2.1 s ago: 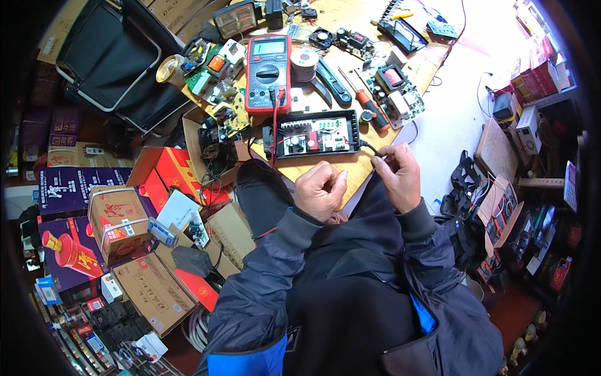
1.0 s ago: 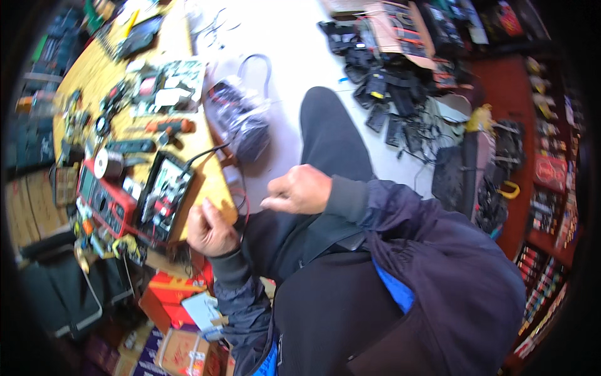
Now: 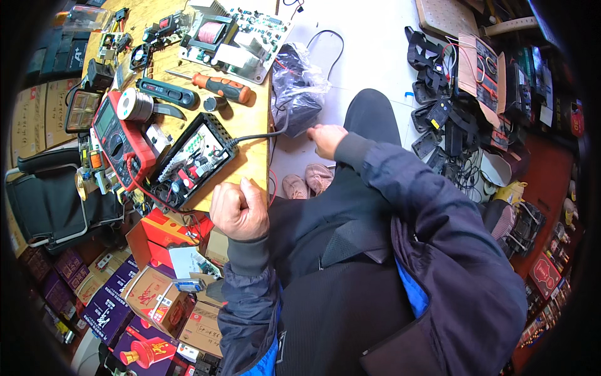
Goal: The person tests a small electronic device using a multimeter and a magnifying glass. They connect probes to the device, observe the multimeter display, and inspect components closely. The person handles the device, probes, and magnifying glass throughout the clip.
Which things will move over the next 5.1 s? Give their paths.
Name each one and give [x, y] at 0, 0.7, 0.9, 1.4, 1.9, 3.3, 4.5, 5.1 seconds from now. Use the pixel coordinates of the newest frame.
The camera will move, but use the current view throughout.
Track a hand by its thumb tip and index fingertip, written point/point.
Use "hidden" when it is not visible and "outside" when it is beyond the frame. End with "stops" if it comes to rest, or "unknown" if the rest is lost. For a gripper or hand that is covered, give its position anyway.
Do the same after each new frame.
red digital multimeter: [122, 141] [122, 141] [122, 141] [122, 141] [122, 141] [134, 121] [112, 224] [203, 224]
red and black test probes with leads: [166, 189] [166, 189] [166, 189] [166, 189] [166, 189] [166, 189] [221, 222] hidden
clear plastic bag with dark items: [299, 89] [302, 101] [301, 95] [298, 89] [300, 98] [285, 155] stops
left hand: [242, 178]/[244, 204] [243, 186]/[246, 212] [242, 183]/[245, 210] [242, 180]/[244, 207] [253, 174]/[251, 199] [134, 116]/[116, 124] [84, 262]/[93, 188] [153, 241]/[192, 187]
right hand: [318, 144]/[311, 139] [316, 117]/[316, 115] [317, 117]/[315, 115] [321, 106]/[318, 102] [330, 115]/[340, 111] [230, 176]/[256, 179] [214, 171]/[242, 170] [223, 256]/[240, 240]

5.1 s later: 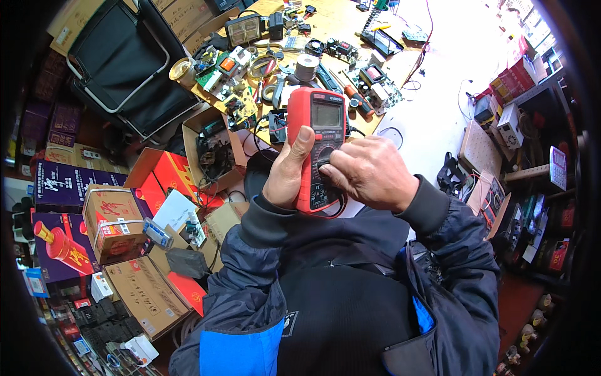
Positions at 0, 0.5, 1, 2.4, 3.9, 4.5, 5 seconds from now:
red digital multimeter: [317, 150] [321, 152] [301, 146] [91, 174] [431, 140] [406, 108] [407, 129]
red and black test probes with leads: hidden hidden hidden [495, 175] [424, 199] [412, 179] [411, 200]
left hand: [295, 124]/[333, 126] [308, 137]/[331, 127] [254, 137]/[318, 125] [70, 202]/[79, 151] [340, 167]/[338, 171] [346, 168]/[338, 176] [311, 81]/[298, 63]
right hand: [325, 172]/[345, 168] [334, 165]/[347, 173] [338, 182]/[355, 168] [512, 159]/[508, 165] [444, 175]/[432, 163] [433, 141]/[418, 133] [430, 159]/[417, 158]

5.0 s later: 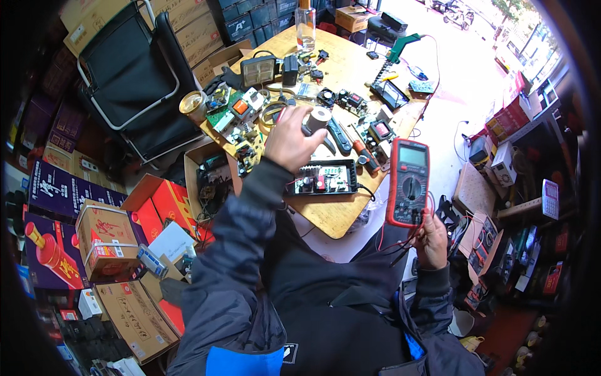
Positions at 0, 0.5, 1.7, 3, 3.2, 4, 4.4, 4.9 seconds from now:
red digital multimeter: [408, 183] [417, 206] [397, 211] [363, 161] [364, 167] stops
red and black test probes with leads: [407, 247] [412, 263] [405, 263] [386, 200] [389, 204] [408, 218] [405, 226] [407, 231]
open black charger with circuit board: [321, 178] [321, 178] [323, 177] [318, 188] [317, 194] [308, 198] stops
spool of solder wire: [317, 120] [331, 66] [337, 72] stops
yellow circuit board: [248, 155] [248, 155] [248, 155] [248, 155] [248, 155] [248, 155] [263, 134] [264, 136]
left hand: [323, 135]/[311, 115] [339, 76]/[328, 63] [306, 199]/[311, 157] [300, 209]/[297, 176] [299, 215]/[296, 182] [253, 187]/[234, 173] [261, 156]/[246, 140] [272, 177]/[273, 177]
right hand: [429, 213]/[417, 211] [429, 240]/[417, 227] [419, 240]/[406, 225] [394, 171]/[383, 166] [395, 175]/[385, 171] [414, 186]/[410, 182] [415, 195]/[413, 188] [419, 202]/[417, 195]

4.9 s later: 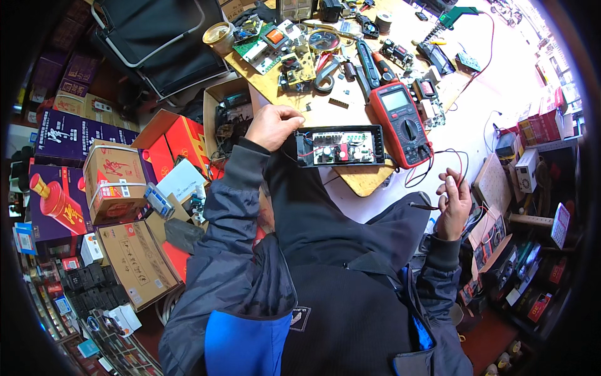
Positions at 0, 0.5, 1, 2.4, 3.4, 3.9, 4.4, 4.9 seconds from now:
red and black test probes with leads: [432, 205] [431, 211] [426, 209] [388, 182] [379, 194] [396, 218] [423, 230] [345, 206]
left hand: [300, 118]/[301, 118] [303, 110]/[309, 108] [336, 118]/[340, 107] [279, 211]/[279, 216] [315, 215]/[311, 216] [307, 221]/[305, 221] [352, 251]/[355, 207] [347, 219]/[355, 219]
right hand: [451, 177]/[449, 169] [451, 186]/[449, 178] [447, 188]/[444, 180] [371, 179]/[370, 167] [392, 161]/[383, 155] [438, 193]/[419, 185] [481, 214]/[473, 196] [446, 220]/[428, 211]

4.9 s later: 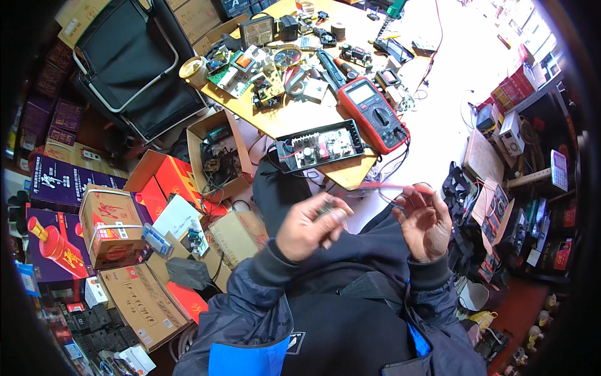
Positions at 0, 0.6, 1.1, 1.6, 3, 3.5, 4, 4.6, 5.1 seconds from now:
red digital multimeter: [373, 115] [373, 115] [373, 115] [373, 115] [373, 115] [373, 115] [371, 110] [370, 112] [368, 91]
red and black test probes with leads: [336, 203] [289, 117] [287, 129] stops
left hand: [340, 211]/[348, 210] [297, 120]/[297, 105] [265, 148]/[268, 139] [289, 165]/[275, 148] [281, 145]/[275, 132] [241, 156]/[248, 165] [272, 177]/[270, 183] [276, 176]/[273, 181] [276, 176]/[274, 180]
right hand: [439, 190]/[418, 186] [369, 187]/[355, 183] [363, 150]/[365, 125] [363, 158]/[364, 135] [376, 149]/[374, 138] [398, 160]/[412, 133] [384, 157]/[402, 121] [381, 155]/[400, 118] [380, 171]/[381, 161]

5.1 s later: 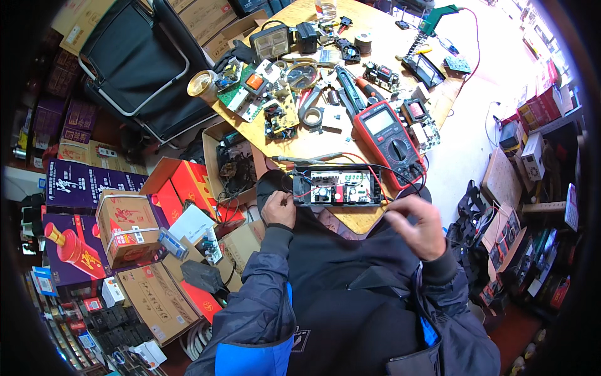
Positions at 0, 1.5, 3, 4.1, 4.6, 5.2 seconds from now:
yellow circuit board: [281, 118] [286, 111] [256, 162] [239, 186] hidden hidden
left hand: [290, 195]/[287, 199] [288, 190]/[281, 200] [248, 188]/[254, 177] [235, 197]/[236, 194] [234, 195]/[237, 193] [240, 107]/[229, 105]
right hand: [391, 216]/[395, 205] [303, 93]/[316, 89] [268, 146]/[262, 125] [340, 218]/[338, 215] stops

